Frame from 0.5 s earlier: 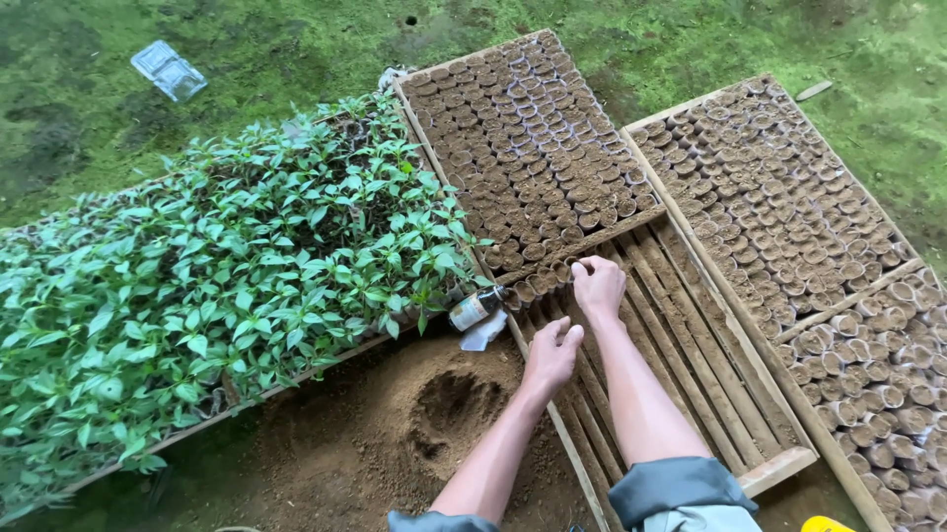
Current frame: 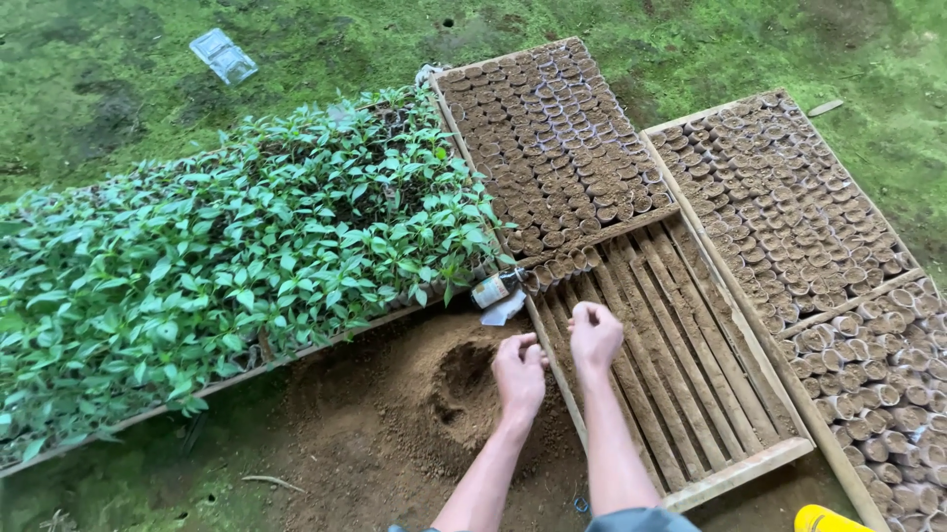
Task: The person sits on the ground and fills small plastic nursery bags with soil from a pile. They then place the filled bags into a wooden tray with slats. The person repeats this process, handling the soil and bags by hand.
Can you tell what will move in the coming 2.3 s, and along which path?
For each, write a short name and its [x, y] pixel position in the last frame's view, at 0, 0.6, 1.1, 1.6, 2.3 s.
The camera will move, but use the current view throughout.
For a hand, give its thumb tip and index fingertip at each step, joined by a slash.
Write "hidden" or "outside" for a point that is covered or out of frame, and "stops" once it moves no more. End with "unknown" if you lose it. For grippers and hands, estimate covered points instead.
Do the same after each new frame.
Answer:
small clear plastic nursery bag: [502, 310] [500, 313] [480, 374] [468, 396] [463, 404]
left hand: [536, 349]/[537, 340] [483, 366]/[491, 361] [474, 384]/[458, 370] [453, 408]/[438, 386] [453, 430]/[440, 402]
right hand: [576, 311]/[571, 311] [498, 321]/[503, 328] [479, 390]/[484, 398] [480, 400]/[477, 399] [458, 415]/[456, 419]

